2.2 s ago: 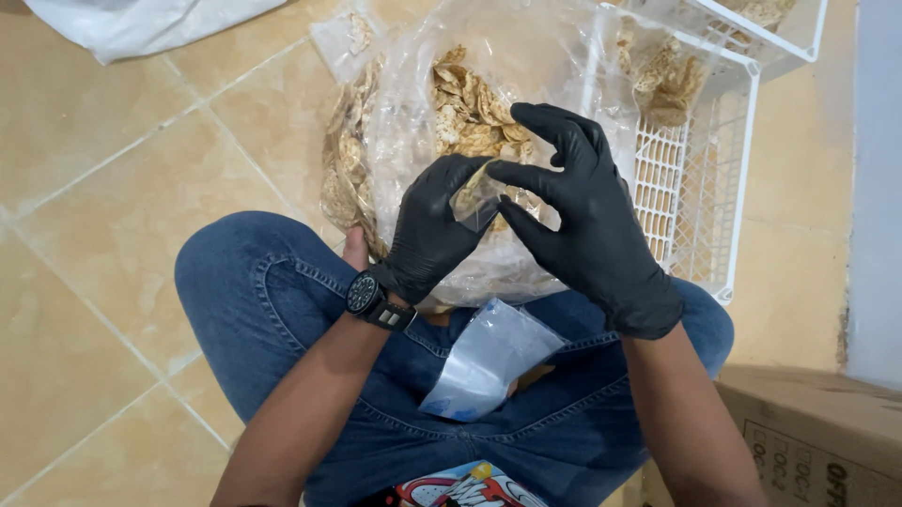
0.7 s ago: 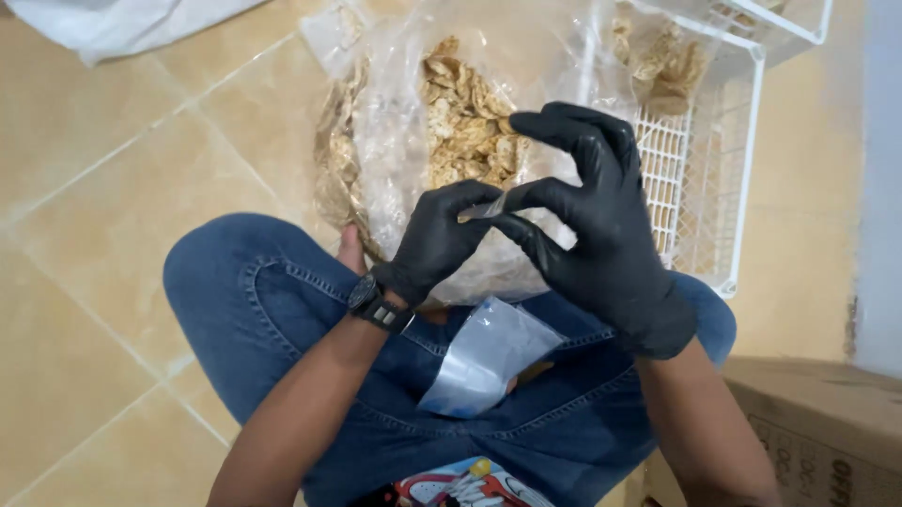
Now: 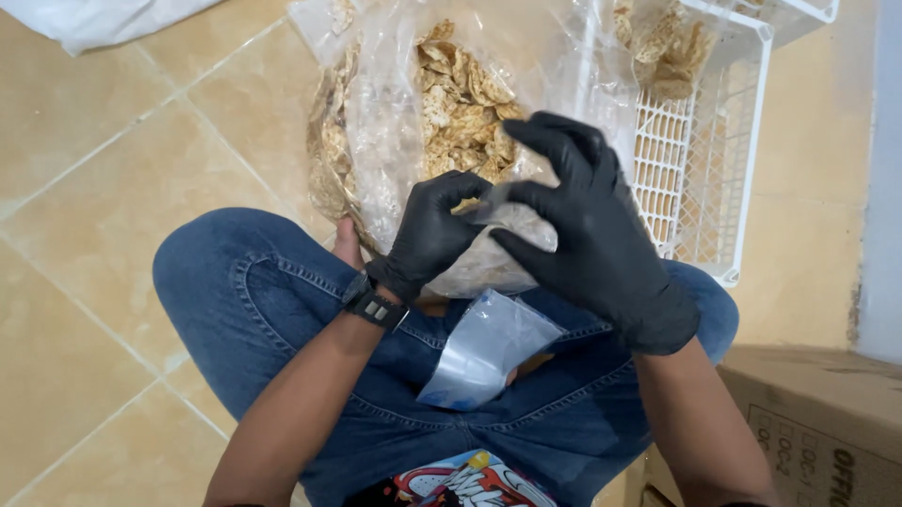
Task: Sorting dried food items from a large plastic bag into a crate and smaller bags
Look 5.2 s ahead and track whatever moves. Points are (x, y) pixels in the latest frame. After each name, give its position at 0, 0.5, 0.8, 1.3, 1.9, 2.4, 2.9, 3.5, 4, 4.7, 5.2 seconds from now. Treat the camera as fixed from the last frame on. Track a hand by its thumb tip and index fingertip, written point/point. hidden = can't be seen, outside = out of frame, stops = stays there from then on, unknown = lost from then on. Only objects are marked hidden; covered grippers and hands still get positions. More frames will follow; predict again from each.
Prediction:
small clear plastic bag: (475, 208) (452, 237) (437, 237) (444, 233) (462, 235) (451, 231) (457, 207) (459, 203) (450, 229) (451, 219) (453, 227)
pale speckled dried chip: hidden hidden hidden hidden (502, 241) (453, 232) (451, 211) hidden hidden hidden hidden
left hand: (498, 210)/(496, 197) (477, 232)/(467, 221) (469, 227)/(455, 218) (461, 209)/(457, 217) (469, 229)/(455, 231) (465, 230)/(455, 227) (484, 230)/(465, 191) (436, 233)/(455, 189) (391, 229)/(454, 187) (346, 221)/(437, 181) (446, 200)/(465, 171)
right hand: (501, 217)/(497, 197) (525, 250)/(519, 249) (484, 177)/(480, 156) (437, 146)/(439, 139) (518, 226)/(525, 246) (475, 218)/(454, 204) (510, 201)/(495, 193) (501, 203)/(476, 195) (484, 222)/(458, 206) (608, 178)/(594, 134) (477, 172)/(474, 144)

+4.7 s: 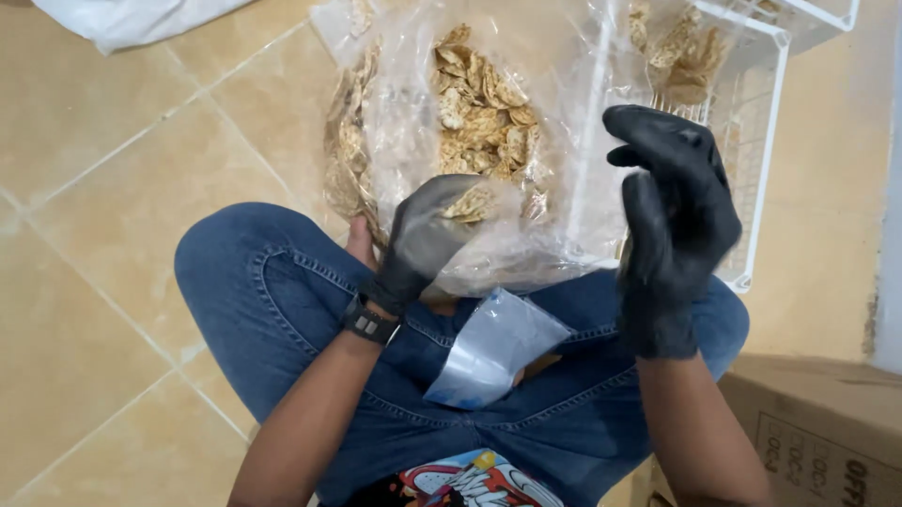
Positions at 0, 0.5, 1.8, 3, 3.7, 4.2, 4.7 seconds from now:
small clear plastic bag: (462, 218) (463, 225) (460, 229) (487, 208) (433, 167) (440, 178) (475, 206)
golden dried chip: hidden hidden (542, 241) (478, 209) hidden hidden hidden
left hand: (359, 218)/(449, 181) (458, 198)/(476, 172) (461, 212)/(458, 173) (479, 212)/(472, 182) (460, 188)/(430, 153) (449, 185)/(426, 142) (462, 190)/(464, 169)
right hand: (617, 177)/(604, 135) (487, 174)/(485, 146) (595, 247)/(590, 234) (514, 242)/(501, 231) (487, 188)/(482, 165) (472, 190)/(474, 173) (616, 203)/(631, 194)

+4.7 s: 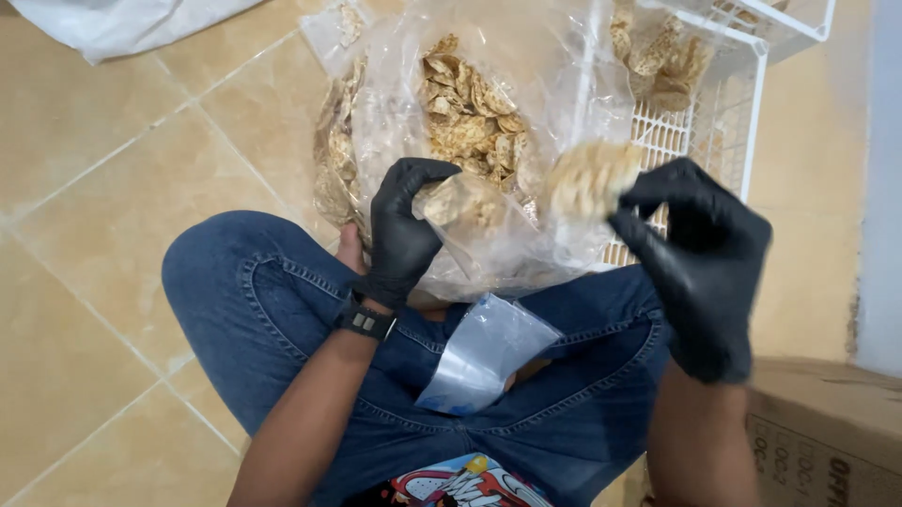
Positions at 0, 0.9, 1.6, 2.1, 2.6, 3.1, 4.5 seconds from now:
small clear plastic bag: (468, 211) (490, 222) (487, 206) (493, 209) (465, 173) (434, 195) (465, 209)
golden dried chip: (592, 180) (506, 228) (494, 210) hidden hidden hidden hidden
left hand: (455, 195)/(457, 175) (461, 222)/(478, 197) (473, 220)/(474, 202) (502, 244)/(492, 198) (467, 208)/(445, 165) (452, 168)/(430, 136) (468, 190)/(448, 163)
right hand: (604, 208)/(618, 199) (541, 229)/(526, 210) (522, 258)/(520, 187) (538, 188)/(516, 188) (583, 210)/(550, 185) (491, 172)/(487, 138) (490, 174)/(495, 163)

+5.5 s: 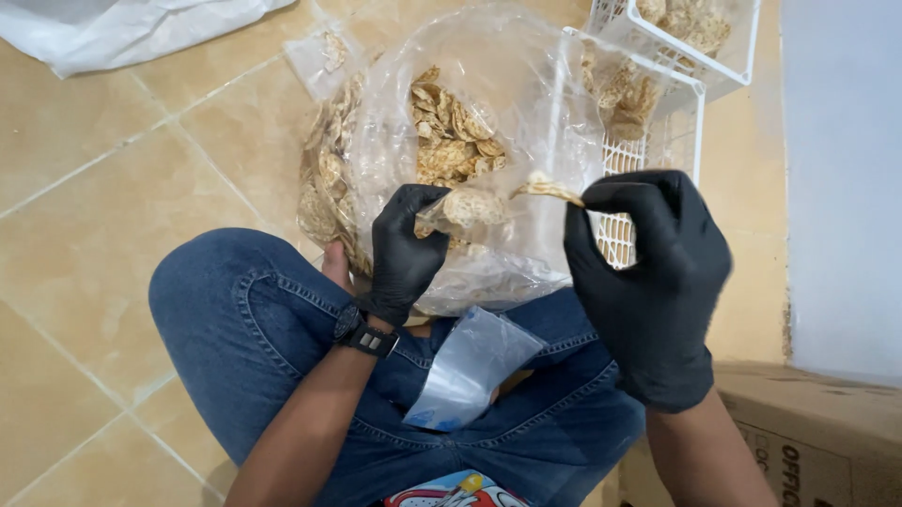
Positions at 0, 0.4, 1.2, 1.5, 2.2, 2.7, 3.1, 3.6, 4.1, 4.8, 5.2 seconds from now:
small clear plastic bag: (468, 214) (472, 213) (475, 213) (482, 210) (434, 201) (411, 190) (426, 189) (434, 179) (457, 206) (473, 220) (477, 223)
golden dried chip: (550, 190) (490, 211) (495, 212) hidden hidden hidden hidden hidden hidden hidden hidden
golden dried chip: hidden hidden hidden hidden hidden hidden hidden hidden (581, 204) (478, 216) (482, 226)
left hand: (436, 222)/(449, 196) (450, 219)/(451, 203) (465, 232)/(456, 205) (488, 246)/(477, 200) (441, 213)/(419, 170) (404, 182)/(397, 170) (443, 209)/(418, 170) (449, 207)/(421, 172) (455, 214)/(440, 186) (458, 223)/(458, 200) (459, 226)/(459, 204)
right hand: (584, 199)/(591, 206) (527, 201)/(536, 201) (541, 213)/(541, 212) (520, 214)/(510, 207) (468, 176)/(467, 146) (449, 179)/(452, 159) (460, 186)/(456, 167) (473, 201)/(485, 192) (614, 214)/(618, 206) (522, 217)/(534, 205) (528, 270)/(543, 163)

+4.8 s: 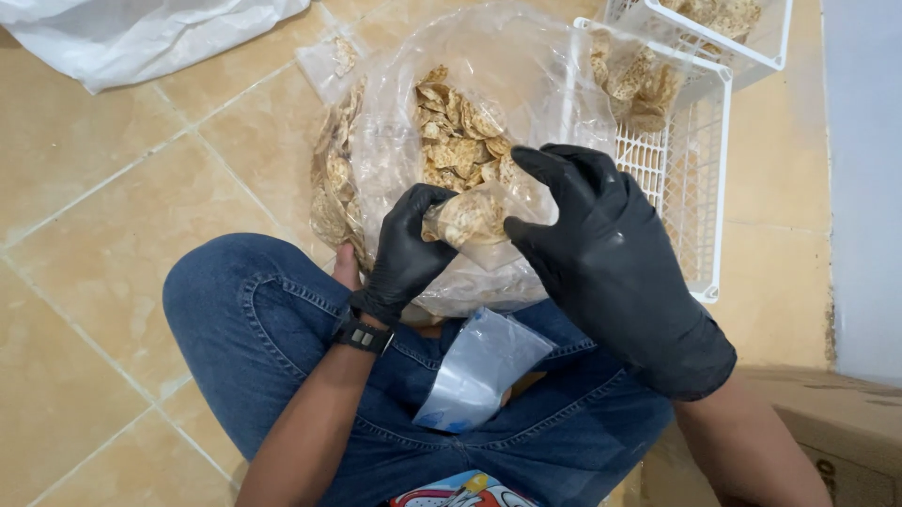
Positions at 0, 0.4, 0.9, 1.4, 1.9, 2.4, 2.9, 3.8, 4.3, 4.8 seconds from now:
small clear plastic bag: (472, 221) (476, 224) (483, 240) (473, 217) (464, 234) (446, 209) (425, 209) (436, 208) (448, 210) (460, 221)
golden dried chip: (476, 217) (481, 227) (486, 243) hidden hidden hidden hidden hidden hidden hidden
golden dried chip: hidden hidden hidden hidden hidden hidden hidden hidden (548, 141) (463, 224)
left hand: (457, 224)/(456, 202) (459, 227)/(457, 206) (457, 233)/(462, 209) (487, 243)/(471, 218) (452, 206)/(450, 188) (385, 213)/(435, 173) (429, 219)/(410, 168) (457, 217)/(431, 175) (459, 218)/(438, 181) (465, 227)/(453, 198)
right hand: (509, 220)/(522, 207) (517, 274)/(522, 165) (484, 296)/(496, 177) (492, 200)/(479, 187) (471, 223)/(450, 214) (553, 129)/(523, 115) (490, 148)/(495, 114) (480, 143)/(488, 127) (549, 146)/(553, 134) (477, 234)/(475, 210)

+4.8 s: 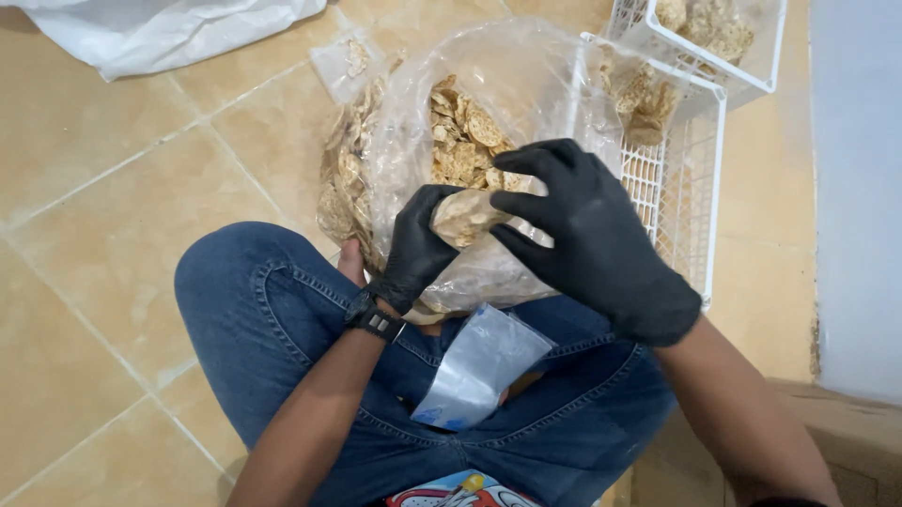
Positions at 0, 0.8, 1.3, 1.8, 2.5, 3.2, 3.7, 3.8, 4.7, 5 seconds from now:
small clear plastic bag: (471, 215) (501, 205) (491, 199) (462, 187) (421, 204) (445, 205) (457, 202) (459, 205) (505, 220) (587, 254)
golden dried chip: hidden hidden hidden hidden hidden hidden (495, 177) (477, 193) hidden hidden
left hand: (476, 221)/(465, 194) (500, 246)/(486, 213) (487, 223)/(475, 202) (464, 213)/(437, 171) (362, 190)/(395, 170) (455, 202)/(425, 173) (446, 201)/(439, 179) (452, 204)/(441, 184) (478, 244)/(471, 206) (533, 273)/(528, 216)
right hand: (494, 222)/(494, 199) (542, 192)/(531, 193) (557, 237)/(586, 164) (517, 201)/(509, 178) (482, 147)/(494, 133) (491, 120)/(500, 126) (519, 185)/(525, 185) (502, 191)/(506, 194) (504, 245)/(517, 182) (600, 249)/(619, 196)

